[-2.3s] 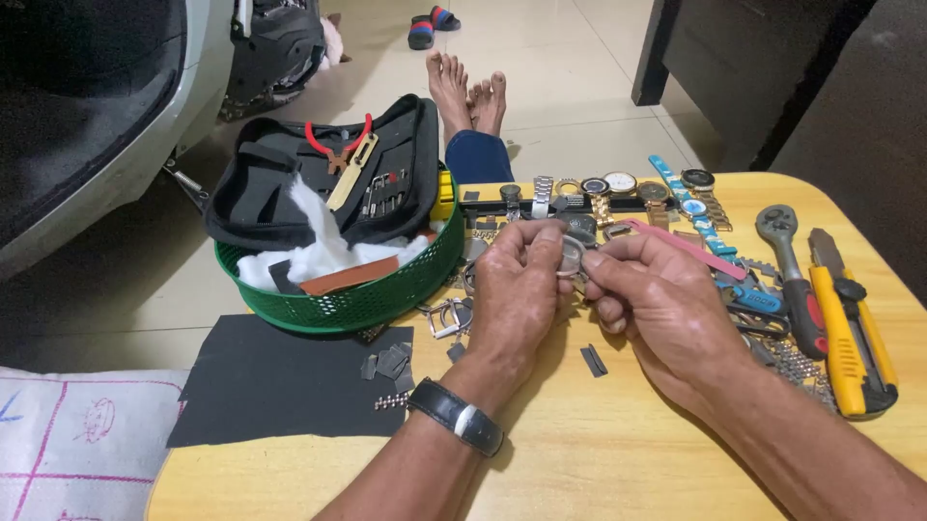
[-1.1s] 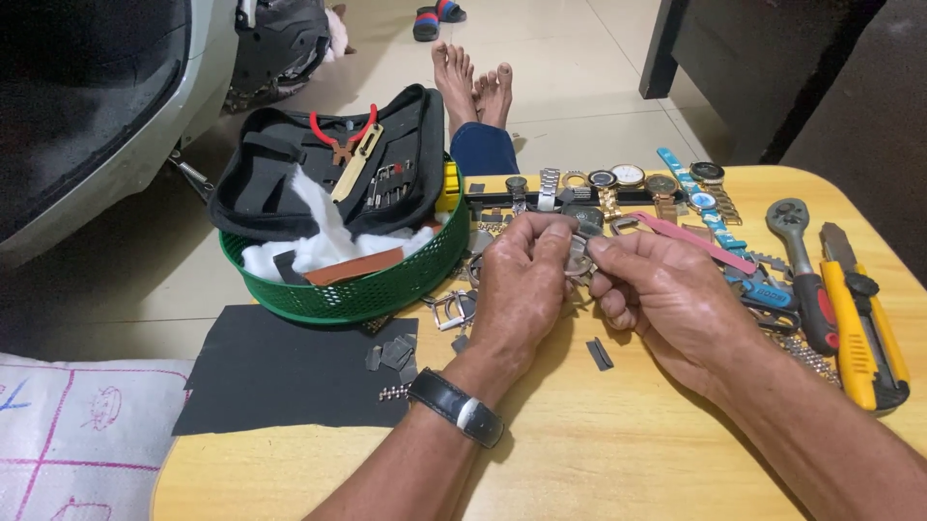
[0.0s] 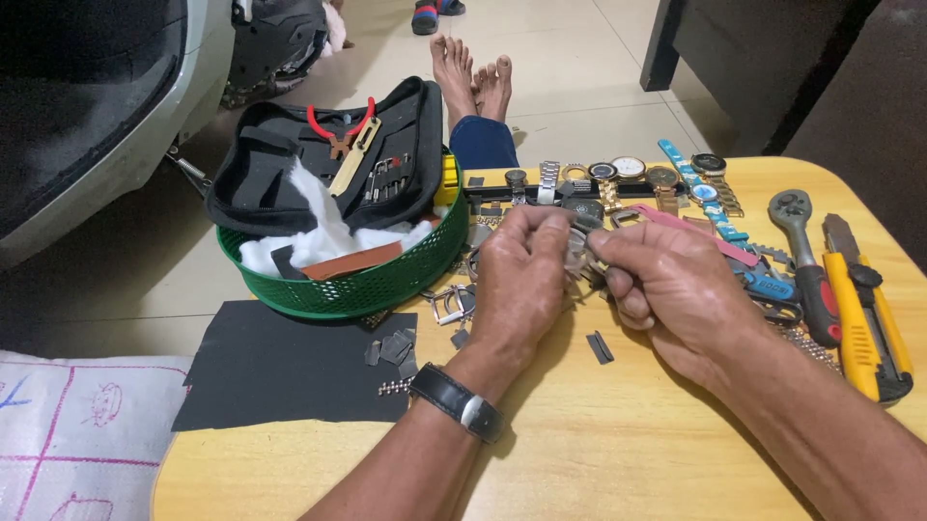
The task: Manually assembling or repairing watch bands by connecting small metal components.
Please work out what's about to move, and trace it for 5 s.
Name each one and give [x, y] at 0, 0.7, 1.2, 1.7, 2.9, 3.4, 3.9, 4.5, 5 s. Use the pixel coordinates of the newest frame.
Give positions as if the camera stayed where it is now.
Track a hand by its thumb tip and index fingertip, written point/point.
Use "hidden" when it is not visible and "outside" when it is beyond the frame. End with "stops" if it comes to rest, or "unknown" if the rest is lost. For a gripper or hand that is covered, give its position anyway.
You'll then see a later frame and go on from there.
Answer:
left hand: [561, 225]/[572, 220] [565, 223]/[573, 221] [561, 222]/[571, 220] [575, 230]/[583, 222] [559, 221]/[559, 214] [569, 223]/[564, 208] [576, 228]/[573, 220] [586, 233]/[587, 227] [582, 232]/[584, 225]

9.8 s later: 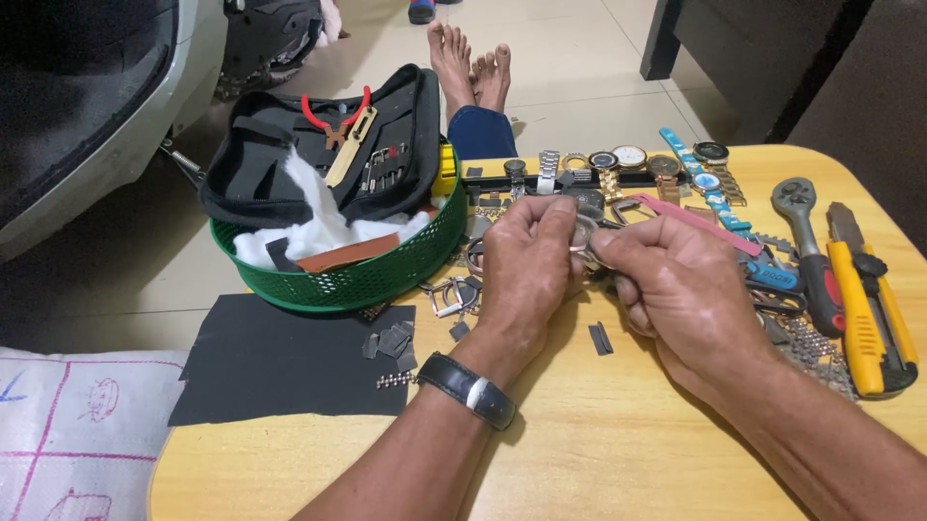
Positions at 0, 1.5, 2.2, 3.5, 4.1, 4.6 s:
right hand: [606, 247]/[605, 251] [616, 222]/[612, 234] [622, 231]/[623, 238] [616, 234]/[622, 236] [615, 233]/[623, 236] [617, 237]/[617, 242]

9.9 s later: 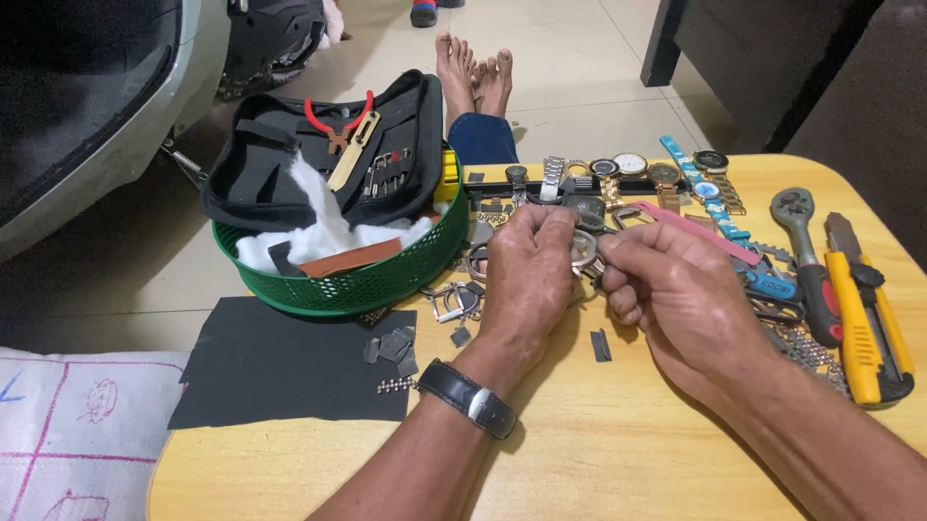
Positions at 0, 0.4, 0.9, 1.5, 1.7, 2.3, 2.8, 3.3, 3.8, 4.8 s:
round metal watch case: [581, 249] [582, 250] [589, 258] [584, 257] [591, 263] [593, 266] [586, 243] [602, 258] [597, 254] [602, 243]
small dark sandpaper piece: hidden hidden [594, 233] [590, 242] [593, 238] [596, 240] [619, 235] [622, 233] [630, 228] [629, 240]
left hand: [566, 217]/[580, 223] [569, 217]/[580, 223] [573, 219]/[589, 226] [572, 217]/[586, 223] [578, 220]/[592, 227] [585, 220]/[602, 229] [580, 213]/[581, 215] [607, 225]/[603, 226] [590, 222]/[598, 231] [622, 263]/[622, 251]
right hand: [615, 246]/[605, 246] [611, 254]/[605, 253] [615, 234]/[605, 240] [614, 249]/[605, 253] [616, 237]/[612, 251] [617, 238]/[610, 247] [637, 226]/[625, 233] [640, 216]/[622, 228] [648, 210]/[633, 224] [646, 228]/[639, 223]

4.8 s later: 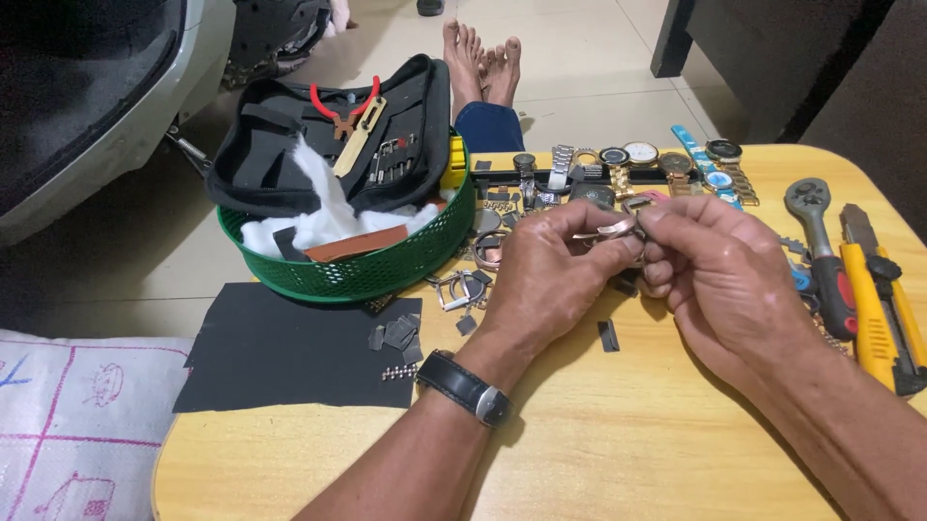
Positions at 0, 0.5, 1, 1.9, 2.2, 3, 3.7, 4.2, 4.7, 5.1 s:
round metal watch case: [611, 230] [609, 237] [609, 235] [599, 235] [598, 237] [609, 243] stops
left hand: [632, 250]/[632, 238] [622, 256]/[627, 239] [628, 252]/[624, 246] [615, 254]/[613, 254] [611, 251]/[613, 250] [616, 258]/[623, 250] [614, 261]/[621, 255] [616, 264]/[619, 255] [614, 261]/[620, 254] [617, 266]/[620, 265]
right hand: [657, 215]/[649, 210] [642, 228]/[643, 200] [640, 226]/[641, 208] [632, 229]/[634, 209] [627, 231]/[633, 214] [640, 231]/[646, 204] [640, 234]/[645, 210] stops

